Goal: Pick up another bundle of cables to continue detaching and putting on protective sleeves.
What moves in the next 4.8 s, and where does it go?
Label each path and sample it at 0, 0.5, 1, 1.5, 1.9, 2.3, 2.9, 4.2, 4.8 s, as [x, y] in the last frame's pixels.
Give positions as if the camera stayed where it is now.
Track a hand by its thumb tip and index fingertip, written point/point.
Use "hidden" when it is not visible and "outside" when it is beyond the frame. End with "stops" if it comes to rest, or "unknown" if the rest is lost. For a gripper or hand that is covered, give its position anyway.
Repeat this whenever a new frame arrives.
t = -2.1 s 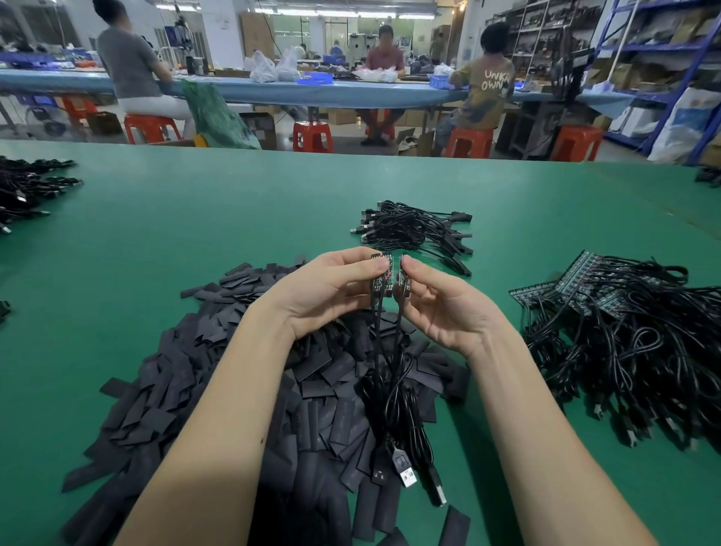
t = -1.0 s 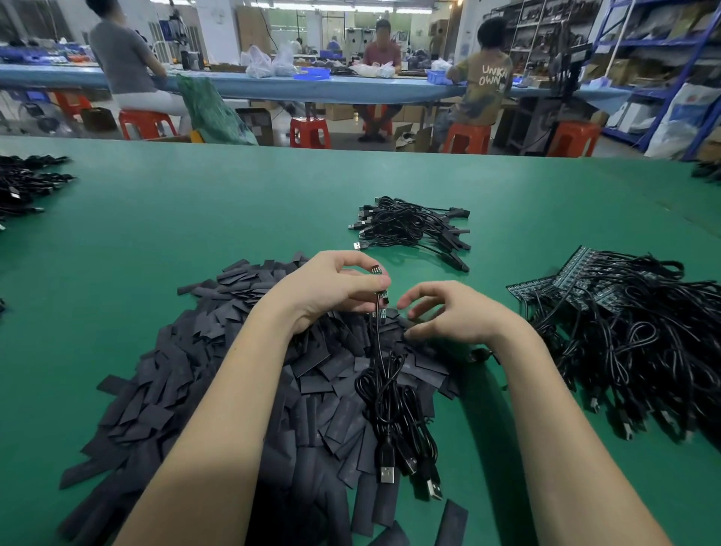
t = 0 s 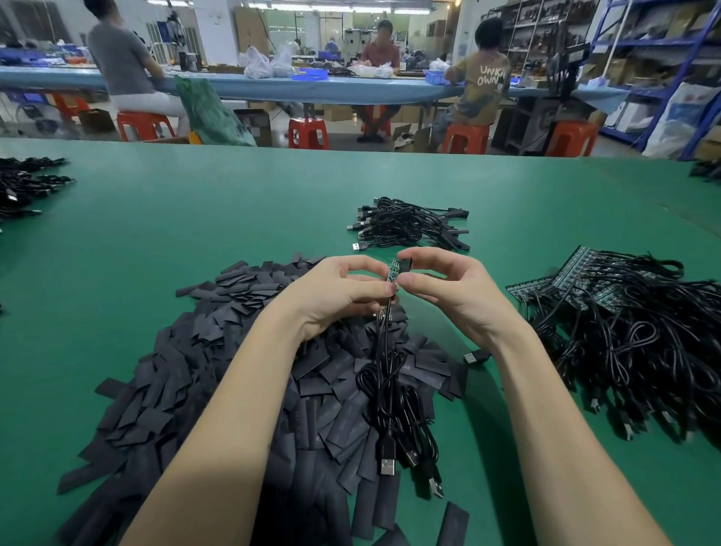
black USB cable with circuit board: [385, 381] [382, 377] [381, 379] [382, 382] [382, 386] [382, 379] [378, 367] [382, 379] [382, 380]
dark gray protective sleeve: [406, 266] [427, 247] [424, 250] [422, 261] [413, 268] [412, 271] [421, 276] [415, 281] [408, 285]
left hand: [397, 289]/[393, 277] [393, 283]/[399, 272] [391, 283]/[394, 271] [391, 289]/[392, 271] [392, 290]/[388, 271] [391, 284]/[385, 271] [390, 298]/[396, 294] [394, 301]/[395, 297] [392, 302]/[392, 299]
right hand: [399, 282]/[398, 260] [429, 253]/[423, 241] [426, 258]/[419, 242] [420, 270]/[417, 255] [414, 276]/[408, 259] [406, 274]/[399, 262] [417, 272]/[411, 271] [409, 281]/[402, 278] [400, 285]/[396, 286]

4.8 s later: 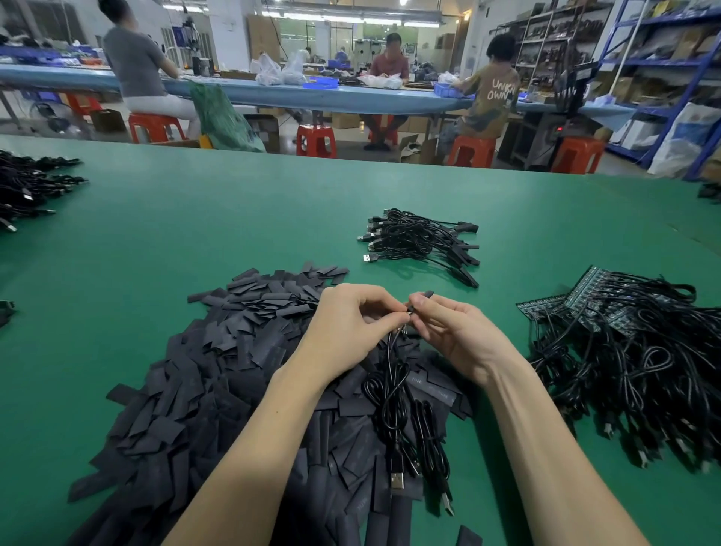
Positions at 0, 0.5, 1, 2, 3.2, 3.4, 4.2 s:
black USB cable with circuit board: [393, 396] [396, 385] [396, 388] [394, 383] [394, 388] [394, 388] [432, 356]
black USB cable with circuit board: [375, 392] [375, 392] [375, 392] [375, 392] [375, 392] [375, 392] [415, 371]
dark gray protective sleeve: [421, 301] [418, 291] [410, 295] [412, 285] [411, 287] [411, 288] [444, 265]
left hand: [405, 318]/[405, 314] [411, 311]/[402, 305] [407, 311]/[400, 307] [402, 308]/[398, 301] [404, 308]/[398, 302] [406, 307]/[398, 302] [425, 305]/[418, 320]
right hand: [414, 301]/[409, 301] [420, 281]/[417, 267] [412, 286]/[408, 274] [406, 290]/[409, 269] [409, 288]/[410, 269] [407, 286]/[410, 271] [425, 315]/[431, 318]

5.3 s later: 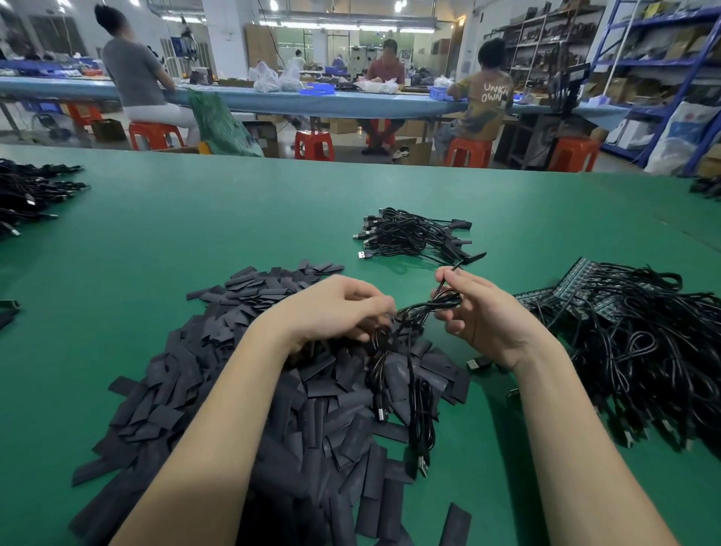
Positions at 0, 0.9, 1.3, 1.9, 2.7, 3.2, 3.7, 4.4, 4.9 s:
black USB cable with circuit board: [430, 306] [418, 215] [418, 220] hidden hidden hidden hidden hidden hidden
black USB cable with circuit board: [379, 362] [373, 371] [373, 371] [373, 371] [386, 392] [385, 392] [387, 397] [389, 397] [380, 386]
black USB cable with circuit board: [420, 405] [420, 405] [420, 405] [420, 405] [424, 423] [424, 416] [426, 422] [424, 422] [417, 417]
dark gray protective sleeve: [473, 259] [477, 197] [465, 222] stops
left hand: [393, 298]/[396, 312] [403, 215]/[407, 208] [395, 212]/[399, 208] [412, 279]/[414, 282] [409, 295]/[408, 299] [398, 275]/[394, 276] [402, 275]/[405, 274] [395, 270]/[401, 267] [391, 267]/[390, 266]
right hand: [438, 276]/[431, 280] [429, 285]/[423, 286] [419, 283]/[411, 287] [417, 294]/[410, 298] [411, 329]/[420, 318] [401, 291]/[405, 280] [404, 281]/[395, 276] [402, 275]/[395, 276] [393, 261]/[387, 266]

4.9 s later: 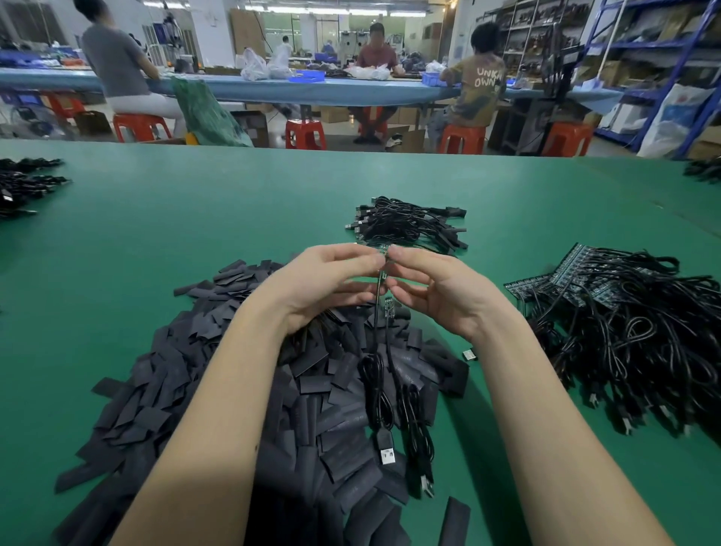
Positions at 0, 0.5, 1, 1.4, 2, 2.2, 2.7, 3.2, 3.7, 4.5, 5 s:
black USB cable with circuit board: [375, 381] [371, 379] [372, 378] [371, 380] [370, 382] [370, 382] [368, 383] [358, 391] [358, 389] [366, 362] [366, 361]
dark gray protective sleeve: hidden hidden hidden [393, 273] [404, 245] [410, 240] [409, 240] [412, 263] [403, 270] [421, 264] [419, 265]
left hand: [384, 258]/[383, 257] [363, 276]/[361, 261] [375, 275]/[364, 266] [381, 272]/[374, 262] [383, 273]/[380, 268] [382, 274]/[380, 270] [382, 272]/[380, 269] [384, 291]/[381, 275] [388, 286]/[380, 278] [403, 285]/[404, 279] [407, 289]/[396, 280]
right hand: [386, 251]/[380, 257] [366, 325]/[363, 310] [367, 327]/[369, 321] [396, 254]/[386, 264] [399, 252]/[398, 233] [412, 243]/[410, 228] [412, 244]/[410, 228] [420, 264]/[409, 242] [403, 278]/[393, 260] [419, 266]/[410, 260] [416, 269]/[407, 263]

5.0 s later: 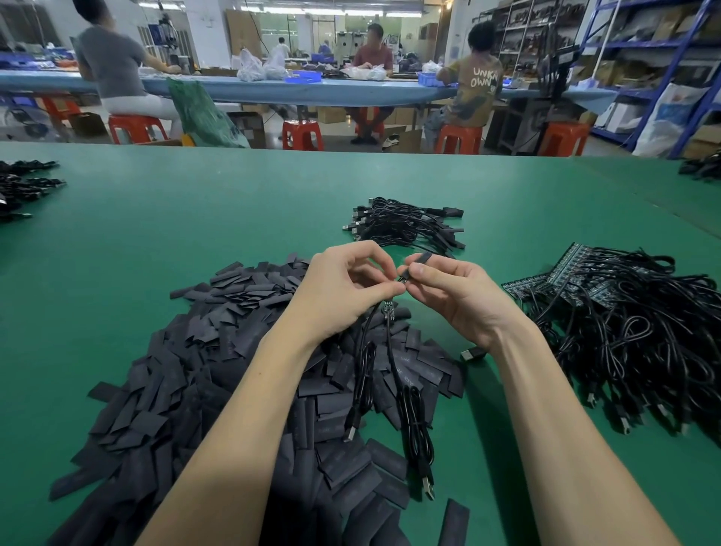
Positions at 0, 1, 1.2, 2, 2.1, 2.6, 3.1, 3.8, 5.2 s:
black USB cable with circuit board: [364, 362] [366, 362] [367, 361] [366, 363] [367, 362] [370, 352] [370, 354] [407, 269] hidden
dark gray protective sleeve: [416, 266] [418, 269] [419, 268] [416, 270] [416, 270] [412, 254] [410, 256] [488, 236] hidden
left hand: [405, 290]/[393, 281] [402, 290]/[397, 281] [403, 290]/[399, 283] [402, 290]/[395, 286] [401, 289]/[393, 285] [405, 275]/[397, 270] [402, 276]/[394, 272] [399, 278]/[401, 274] [388, 268]/[389, 268]
right hand: [413, 270]/[404, 264] [415, 272]/[405, 265] [416, 273]/[407, 266] [410, 277]/[401, 269] [410, 277]/[402, 269] [414, 247]/[412, 230] [413, 248]/[410, 234] [417, 257]/[414, 252] [405, 283]/[400, 286]

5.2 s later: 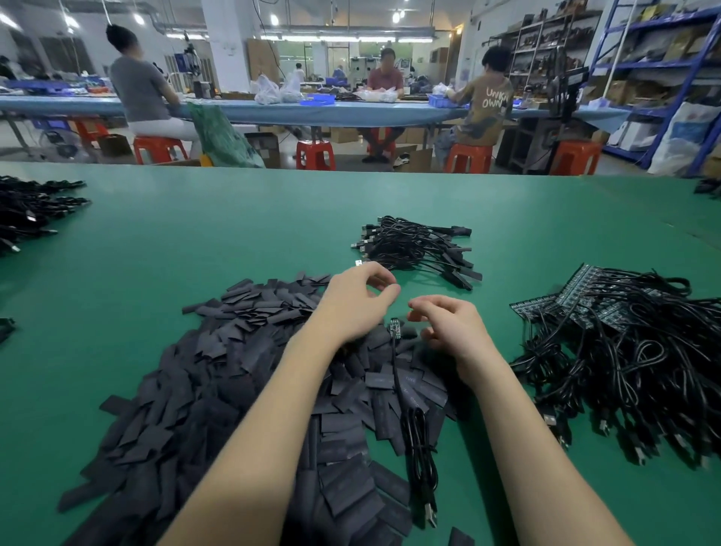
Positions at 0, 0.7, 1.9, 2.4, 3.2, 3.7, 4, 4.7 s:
black USB cable with circuit board: [417, 435] [422, 425] [412, 411] [414, 417] [411, 417] [400, 423] [401, 423] [396, 403]
dark gray protective sleeve: hidden hidden [417, 299] [422, 276] [430, 268] [417, 286] [416, 286] [429, 286]
left hand: [396, 287]/[397, 287] [405, 297]/[396, 285] [401, 290]/[393, 283] [404, 294]/[396, 286] [400, 296]/[389, 290] [388, 308]/[380, 296] [385, 306]/[376, 293] [400, 311]/[401, 303]
right hand: [412, 302]/[408, 305] [396, 306]/[400, 297] [415, 298]/[421, 301] [414, 284]/[427, 278] [428, 275]/[423, 261] [417, 291]/[406, 277] [414, 293]/[407, 275] [421, 285]/[412, 284]

